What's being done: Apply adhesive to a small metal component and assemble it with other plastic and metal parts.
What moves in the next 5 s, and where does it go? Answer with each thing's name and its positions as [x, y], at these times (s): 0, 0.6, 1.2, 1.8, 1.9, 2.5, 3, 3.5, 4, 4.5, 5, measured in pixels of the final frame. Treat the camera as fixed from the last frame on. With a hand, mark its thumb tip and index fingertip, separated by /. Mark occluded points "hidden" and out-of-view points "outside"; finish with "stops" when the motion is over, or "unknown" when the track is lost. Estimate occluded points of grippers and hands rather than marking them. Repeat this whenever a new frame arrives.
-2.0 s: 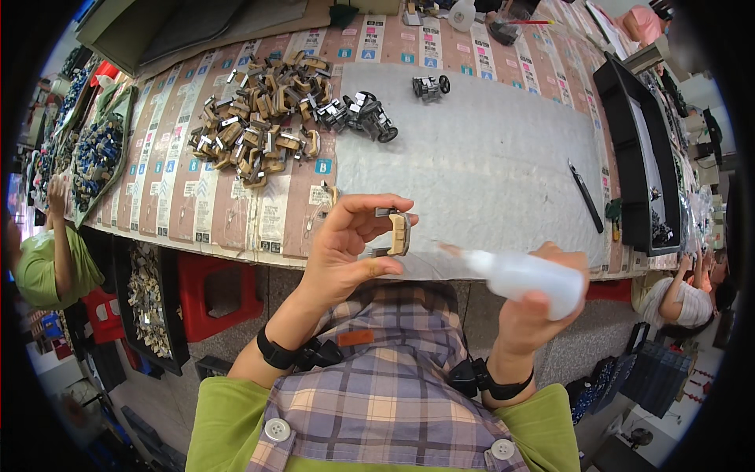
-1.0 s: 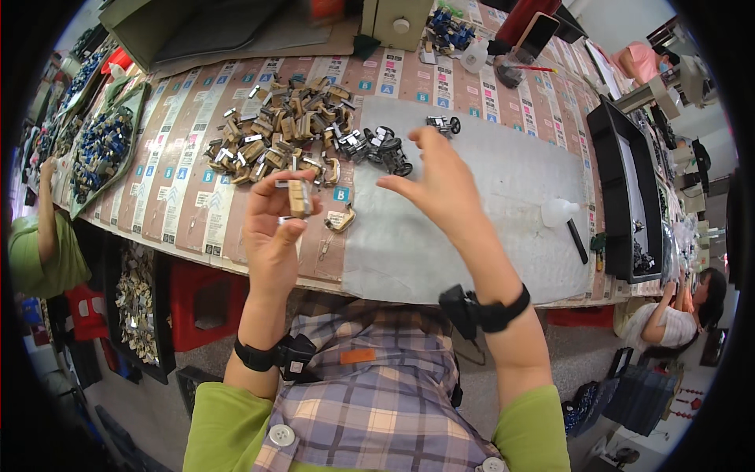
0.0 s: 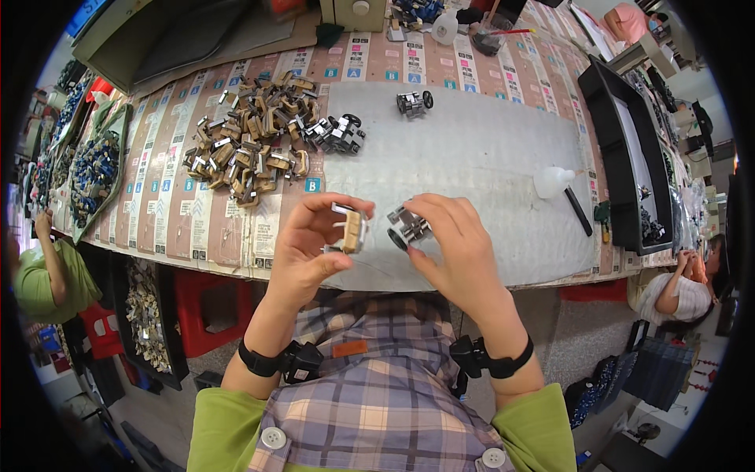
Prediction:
tan and silver U-shaped part: [352, 230] [383, 263] [398, 270] [410, 284] [411, 284] [416, 293] [410, 300] [413, 292] [426, 289] [427, 276] hidden
black and silver wheeled assembly: [408, 227] [418, 246] [418, 270] [420, 286] [420, 288] [418, 302] [406, 317] [411, 311] [448, 278] [447, 264] [417, 264]
left hand: [352, 263]/[345, 193] [363, 293]/[386, 223] [400, 312]/[393, 237] [393, 338]/[407, 249] [391, 336]/[413, 248] [398, 306]/[427, 262] [396, 313]/[434, 279] [406, 305]/[437, 278] [430, 311]/[431, 266] [427, 291]/[424, 263] [407, 272]/[412, 249]
right hand: [419, 250]/[414, 207] [425, 266]/[435, 223] [434, 289]/[446, 246] [425, 303]/[433, 267] [427, 304]/[432, 270] [444, 305]/[436, 286] [441, 321]/[424, 307] [437, 325]/[423, 304] [443, 296]/[454, 278] [434, 288]/[445, 271] [435, 279]/[443, 257]

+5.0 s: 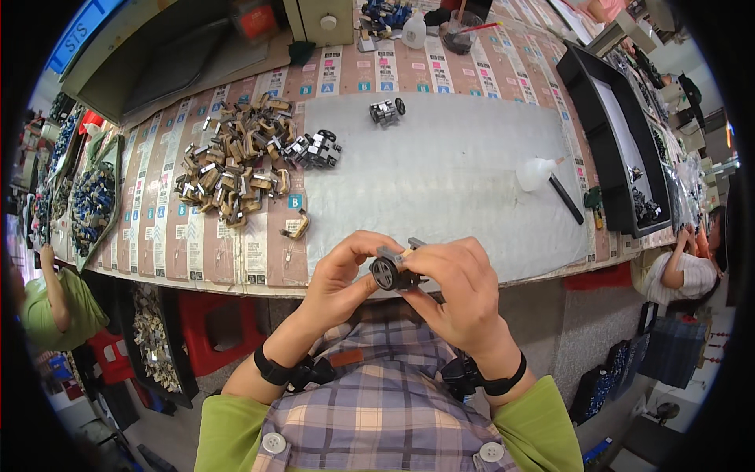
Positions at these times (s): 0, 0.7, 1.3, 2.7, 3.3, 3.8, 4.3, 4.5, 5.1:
white squeeze glue bottle: [534, 173] [534, 173] [534, 173] [532, 173] [415, 267] [413, 270] [479, 275] [483, 287] [463, 292]
tan and silver U-shaped part: [298, 228] [298, 228] [298, 228] [293, 226] [377, 252] [378, 283] [366, 265] stops
left hand: [386, 278]/[388, 256] [382, 292]/[374, 270] [388, 292]/[380, 272] [298, 236]/[292, 216] [385, 275]/[369, 224] [383, 317]/[370, 252] [370, 302]/[359, 234] stops
right hand: [412, 283]/[413, 262] [410, 296]/[416, 276] [422, 299]/[434, 278] [536, 187]/[554, 166] [418, 280]/[409, 249] [431, 280]/[399, 262] [474, 305]/[502, 259] [485, 316]/[506, 264] [449, 310]/[483, 271]

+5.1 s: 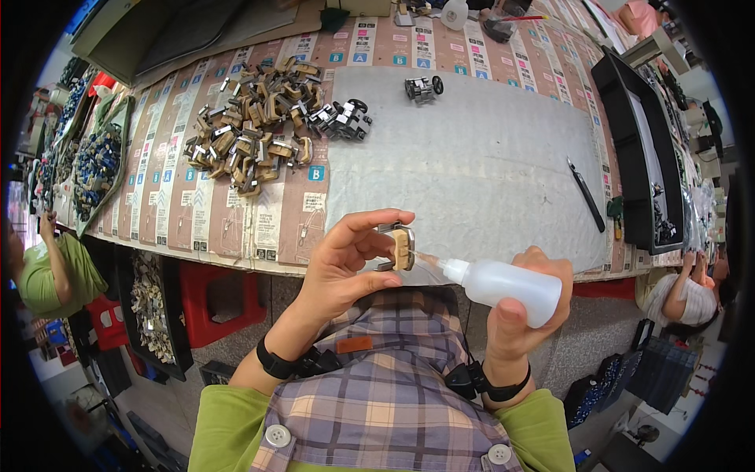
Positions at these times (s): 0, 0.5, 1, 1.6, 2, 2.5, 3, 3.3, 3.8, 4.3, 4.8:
white squeeze glue bottle: [510, 290] [508, 289] [569, 170] [564, 170] stops
tan and silver U-shaped part: [402, 248] [397, 241] [331, 218] [315, 216] [361, 247] [418, 263] [438, 265] [429, 250] [427, 248] [432, 261] [428, 286]
black and silver wheeled assembly: [422, 87] [422, 87] [422, 87] [423, 88] [420, 240] [448, 239] [454, 238] [443, 253] [434, 255] [442, 264] [441, 289]
left hand: [401, 286]/[394, 215] [397, 282]/[385, 207] [347, 256]/[330, 191] [336, 259]/[320, 188] [354, 285]/[376, 210] [392, 315]/[414, 234] [415, 319]/[424, 234] [419, 301]/[411, 218] [424, 301]/[413, 220] [429, 308]/[420, 230] [417, 324]/[435, 249]
right hand: [488, 308]/[523, 269] [488, 306]/[523, 267] [562, 168]/[572, 155] [422, 101]/[428, 84] [421, 267]/[411, 239] [443, 277]/[455, 208] [445, 270]/[460, 207] [441, 278]/[459, 229] [437, 282]/[446, 239] [444, 286]/[449, 252] [454, 296]/[457, 271]

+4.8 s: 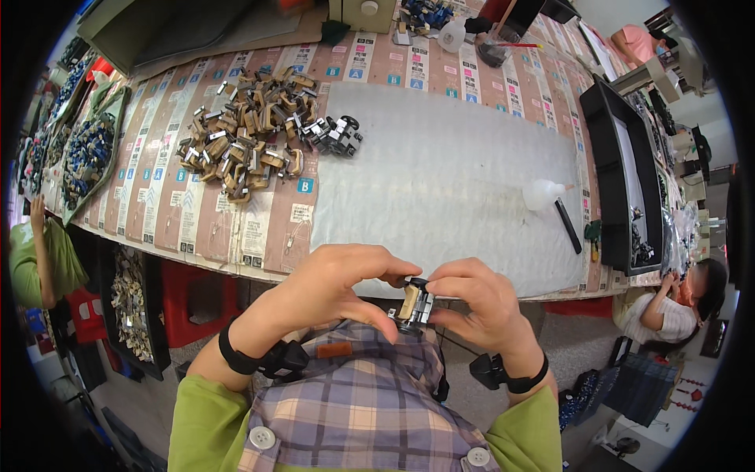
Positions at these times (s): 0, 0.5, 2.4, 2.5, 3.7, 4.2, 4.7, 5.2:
tan and silver U-shaped part: [408, 302] hidden [427, 295] [429, 295] hidden hidden hidden hidden
black and silver wheeled assembly: [419, 304] [394, 342] [451, 280] [455, 279] [546, 288] [649, 237] hidden hidden
black and silver wheeled assembly: [344, 136] [344, 136] [344, 136] [344, 136] [344, 136] [344, 136] [344, 136] [313, 136]
black and silver wheeled assembly: [319, 132] [319, 132] [319, 132] [319, 132] [319, 132] [319, 132] [319, 132] [341, 146]
left hand: [396, 336]/[415, 267] [380, 351]/[402, 309] [431, 308]/[424, 283] [435, 309]/[429, 283] [517, 318]/[542, 281] [394, 236]/[394, 212] [303, 129]/[303, 113] [269, 92]/[273, 74]
right hand: [431, 311]/[435, 288] [418, 349]/[401, 331] [439, 299]/[440, 281] [442, 300]/[443, 281] [526, 291]/[513, 266] [642, 238]/[651, 235] [643, 219]/[656, 204] [313, 153]/[311, 121]

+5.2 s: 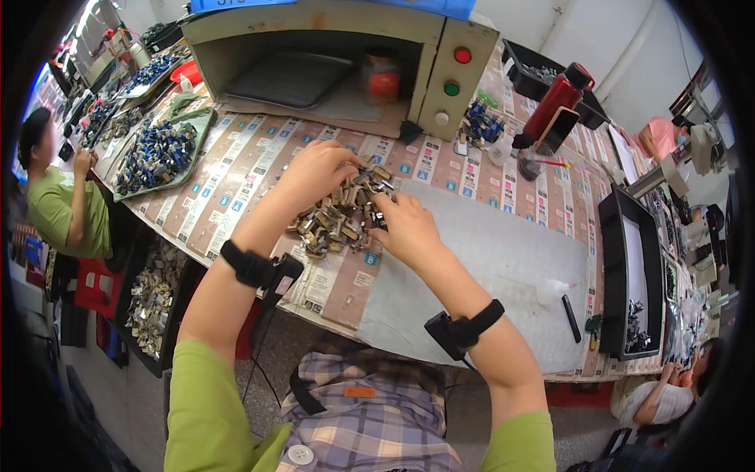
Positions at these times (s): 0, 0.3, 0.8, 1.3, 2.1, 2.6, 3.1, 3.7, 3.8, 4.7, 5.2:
white squeeze glue bottle: [551, 293] [551, 293] [551, 293] [551, 293] [551, 293] [559, 287] [529, 311] [464, 342] [468, 345] [508, 353] [500, 354]
tan and silver U-shaped part: hidden hidden hidden hidden hidden [428, 292] [426, 296] [444, 333] [447, 335] [430, 325] [429, 325]
black and silver wheeled assembly: [380, 219] [378, 223] [436, 262] [465, 248] stops
black and silver wheeled assembly: [399, 233] [410, 242] [428, 258] [443, 232] stops
left hand: [353, 175]/[358, 160] [394, 181]/[389, 173] [397, 231]/[401, 218] [368, 247]/[379, 232] [373, 257]/[385, 221] [426, 310]/[440, 271] [422, 312]/[444, 278] [428, 358]/[448, 299] [432, 362]/[446, 300] [421, 349]/[428, 301] [422, 349]/[429, 301]
right hand: [378, 234]/[382, 208] [376, 234]/[381, 212] [436, 288]/[439, 265] [393, 334]/[406, 296] [547, 318]/[569, 303] [545, 291]/[559, 281] [518, 313]/[526, 299] [460, 356]/[444, 329] [471, 355]/[450, 326] [504, 361]/[521, 344] [489, 361]/[513, 344]

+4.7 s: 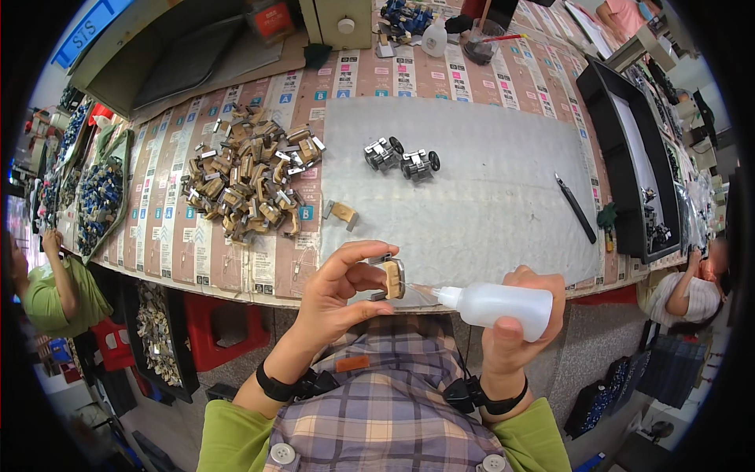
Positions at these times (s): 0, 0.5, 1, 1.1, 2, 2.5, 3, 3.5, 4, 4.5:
white squeeze glue bottle: [500, 308] [489, 310] [567, 237] [566, 205] [560, 200] stops
tan and silver U-shaped part: [393, 278] [392, 278] [374, 259] [364, 252] [331, 238] [410, 287] [425, 283] [424, 284] [422, 282] [423, 328]
black and silver wheeled assembly: [420, 164] [420, 164] [420, 164] [420, 164] [428, 186] [440, 282] [465, 272] [442, 283] [433, 281] [431, 329]
left hand: [391, 311]/[382, 247] [392, 311]/[383, 248] [379, 295]/[365, 233] [371, 289]/[354, 227] [337, 276]/[319, 204] [397, 328]/[408, 255] [420, 325]/[416, 252] [424, 324]/[416, 256] [422, 320]/[415, 252] [412, 351]/[428, 291]
right hand: [493, 323]/[520, 287] [472, 326]/[507, 289] [567, 242]/[573, 226] [560, 209]/[570, 196] [423, 199]/[437, 180] [427, 322]/[451, 265] [476, 291]/[476, 257] [445, 306]/[453, 282] [443, 308]/[448, 286] [451, 328]/[442, 312]

